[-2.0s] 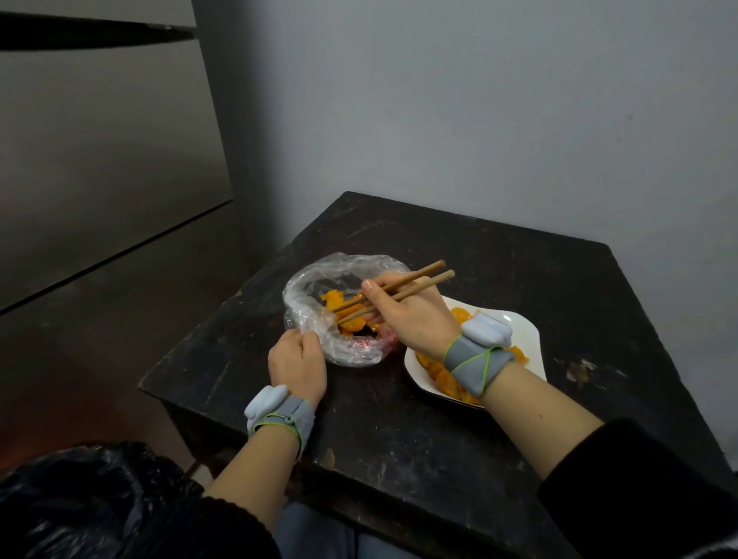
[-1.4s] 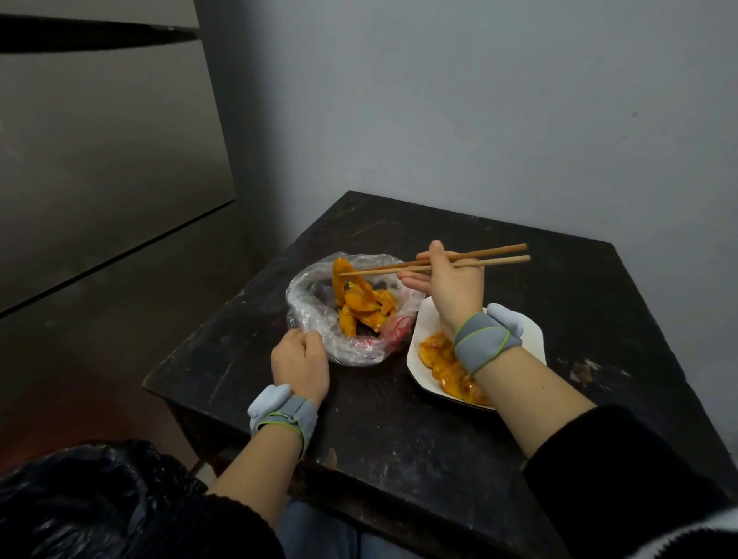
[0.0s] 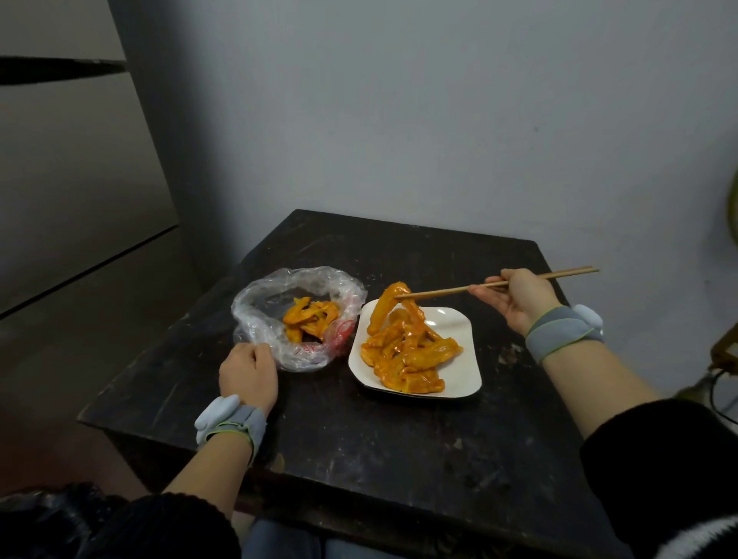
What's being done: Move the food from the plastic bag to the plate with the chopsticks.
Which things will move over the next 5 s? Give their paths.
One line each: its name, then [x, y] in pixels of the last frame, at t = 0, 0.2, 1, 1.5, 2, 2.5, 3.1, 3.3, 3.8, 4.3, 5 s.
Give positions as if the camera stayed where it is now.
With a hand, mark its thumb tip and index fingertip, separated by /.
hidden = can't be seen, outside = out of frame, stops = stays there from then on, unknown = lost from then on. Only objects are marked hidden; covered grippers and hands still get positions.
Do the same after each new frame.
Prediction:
pair of wooden chopsticks: [496, 284] [490, 283] [475, 257] [485, 253] [466, 260] [464, 250] [362, 276] [352, 285] [336, 297] [329, 266] [382, 261]
thick bent orange food piece: [394, 300] [392, 308] [391, 321] stops
hooked orange food strip: hidden hidden hidden hidden hidden hidden hidden hidden [291, 310] [286, 306] [298, 272]
right hand: [499, 272]/[488, 277] [490, 271]/[480, 278] [469, 242]/[460, 260] [477, 241]/[467, 258] [446, 251]/[444, 264] [445, 239]/[442, 252] [344, 271]/[340, 272] [337, 275]/[331, 283] [319, 281]/[316, 296] [308, 246]/[311, 274] [382, 246]/[370, 256]

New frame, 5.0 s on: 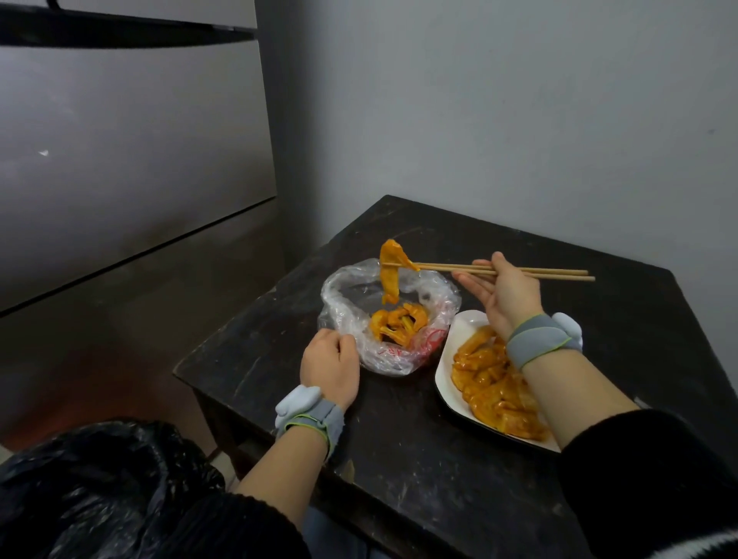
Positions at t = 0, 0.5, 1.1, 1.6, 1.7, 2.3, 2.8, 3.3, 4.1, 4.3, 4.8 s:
pair of wooden chopsticks: [489, 270] [563, 277] [690, 287] [629, 271] [617, 270] [620, 276] [611, 252] [488, 269] [488, 285] [494, 290] [499, 297]
hooked orange food strip: [392, 266] [449, 276] [545, 319] [551, 356] [550, 359] [554, 366] stops
long L-shaped orange food piece: hidden hidden hidden hidden hidden hidden [411, 316] [410, 315] [408, 313] [405, 309] [396, 302]
right hand: [493, 253]/[476, 262] [576, 258]/[550, 269] [703, 277]/[680, 287] [614, 249]/[606, 277] [608, 245]/[599, 272] [614, 257]/[607, 272] [601, 231]/[585, 250] [472, 251]/[470, 265] [483, 265]/[468, 282] [494, 273]/[473, 285] [500, 284]/[485, 291]

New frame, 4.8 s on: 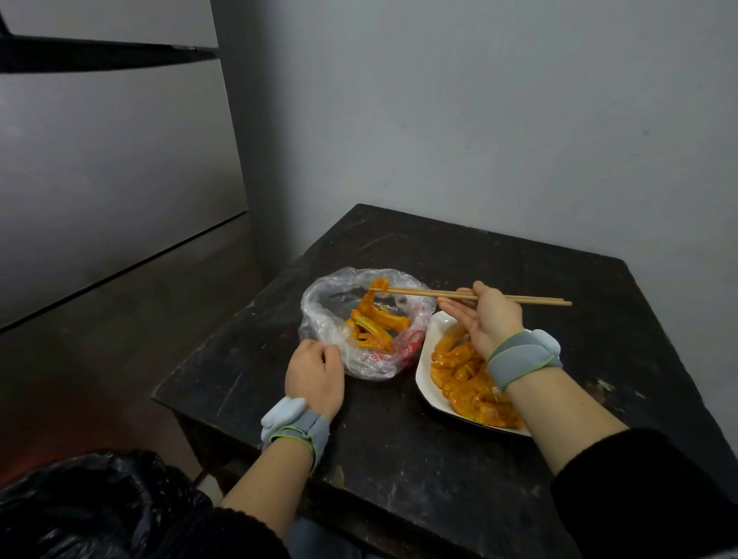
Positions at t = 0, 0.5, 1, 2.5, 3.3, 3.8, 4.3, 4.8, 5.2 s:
pair of wooden chopsticks: [470, 296] [473, 283] [535, 282] [552, 299] [460, 280] [437, 286] [519, 274] [571, 284] [569, 256]
long L-shaped orange food piece: [374, 308] [366, 294] [411, 299] [466, 367] [459, 371] stops
small orange food piece: hidden hidden [392, 317] [392, 317] [392, 317] [390, 314] [401, 296] [467, 346] hidden
right hand: [470, 284]/[457, 291] [474, 272]/[461, 277] [540, 270]/[521, 274] [544, 277]/[532, 300] [445, 262]/[438, 281] [421, 264]/[420, 292] [523, 256]/[505, 269] [568, 265]/[559, 282] [564, 235]/[549, 254]

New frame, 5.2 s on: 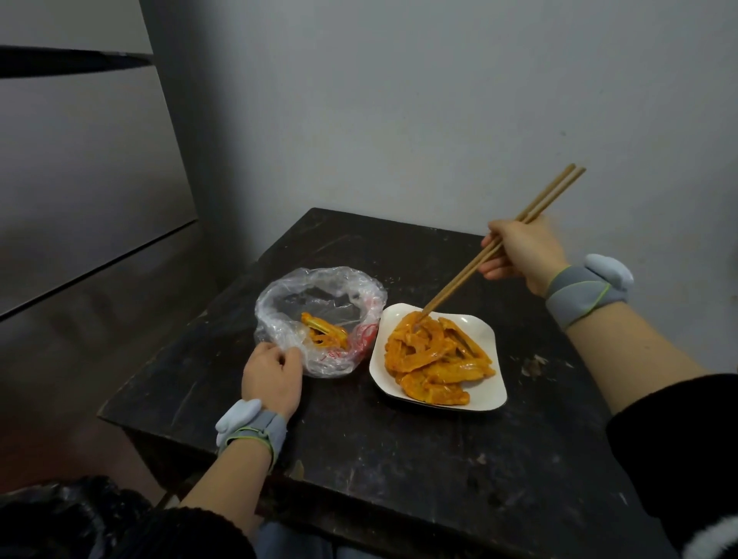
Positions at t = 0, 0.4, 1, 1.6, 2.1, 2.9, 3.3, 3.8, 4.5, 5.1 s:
pair of wooden chopsticks: [497, 246] [423, 263] [369, 301] [410, 286] [417, 290] [512, 258] [526, 237] [491, 241] [476, 256] [481, 249]
folded orange food strip: [325, 328] [325, 328] [325, 328] [335, 316] [334, 306] [421, 304] [465, 316] [457, 331] [455, 338] [456, 343]
right hand: [491, 226]/[480, 245] [412, 241]/[401, 262] [345, 270]/[351, 306] [401, 268]/[390, 288] [426, 272]/[410, 286] [515, 238]/[505, 255] [519, 213]/[509, 245] [469, 213]/[477, 244] [456, 229]/[469, 255] [465, 216]/[469, 253]

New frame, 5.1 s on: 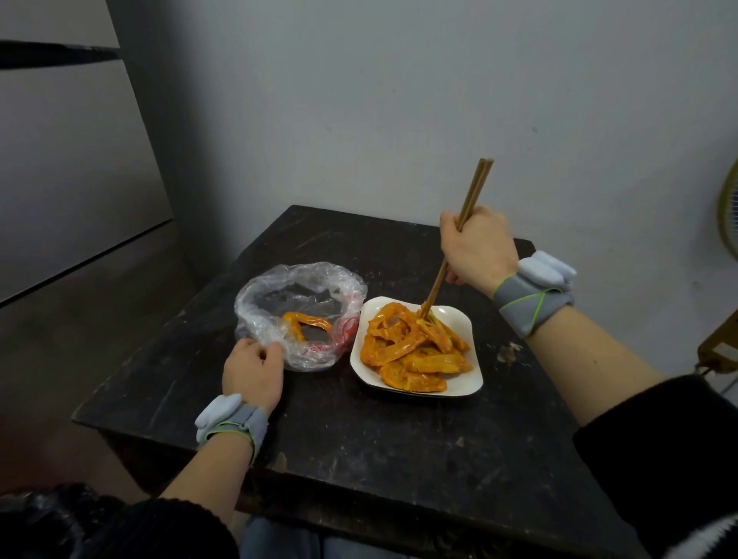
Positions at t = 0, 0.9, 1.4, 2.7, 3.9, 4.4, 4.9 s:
pair of wooden chopsticks: [454, 240] [377, 251] [347, 278] [334, 271] [373, 273] [430, 264] [516, 246]
V-shaped orange food strip: [302, 322] [302, 322] [302, 322] [292, 300] [299, 295] [347, 281] [417, 281]
left hand: [270, 341]/[272, 367] [269, 344]/[272, 370] [268, 345]/[271, 370] [262, 343]/[269, 371] [251, 341]/[261, 362] [254, 339]/[265, 359] [257, 339]/[262, 358]
right hand: [438, 208]/[443, 244] [355, 241]/[357, 260] [330, 272]/[328, 283] [324, 257]/[324, 271] [377, 264]/[366, 270] [433, 252]/[423, 260] [508, 226]/[494, 245]

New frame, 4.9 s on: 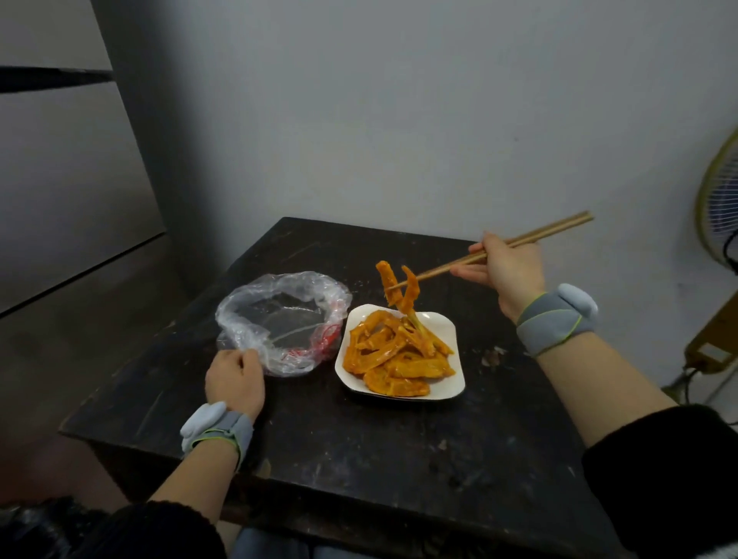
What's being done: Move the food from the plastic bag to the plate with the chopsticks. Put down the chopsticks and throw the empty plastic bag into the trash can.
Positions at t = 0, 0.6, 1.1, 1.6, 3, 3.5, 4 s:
pair of wooden chopsticks: [489, 252] [437, 262] [428, 251] [349, 278] [292, 347] stops
clear plastic bag with red print: [284, 323] [282, 323] [282, 323] [236, 320] [208, 315] [91, 368] outside
V-shaped orange food strip: [399, 288] [383, 330] [377, 330] hidden hidden hidden hidden
left hand: [244, 348]/[249, 367] [244, 349]/[251, 369] [242, 348]/[251, 368] [187, 346]/[197, 366] [137, 355]/[149, 369] [19, 414]/[39, 439] outside
right hand: [483, 233]/[470, 251] [421, 232]/[416, 267] [417, 219]/[410, 255] [331, 262]/[343, 281] [269, 309]/[273, 316] [106, 343]/[76, 339] outside

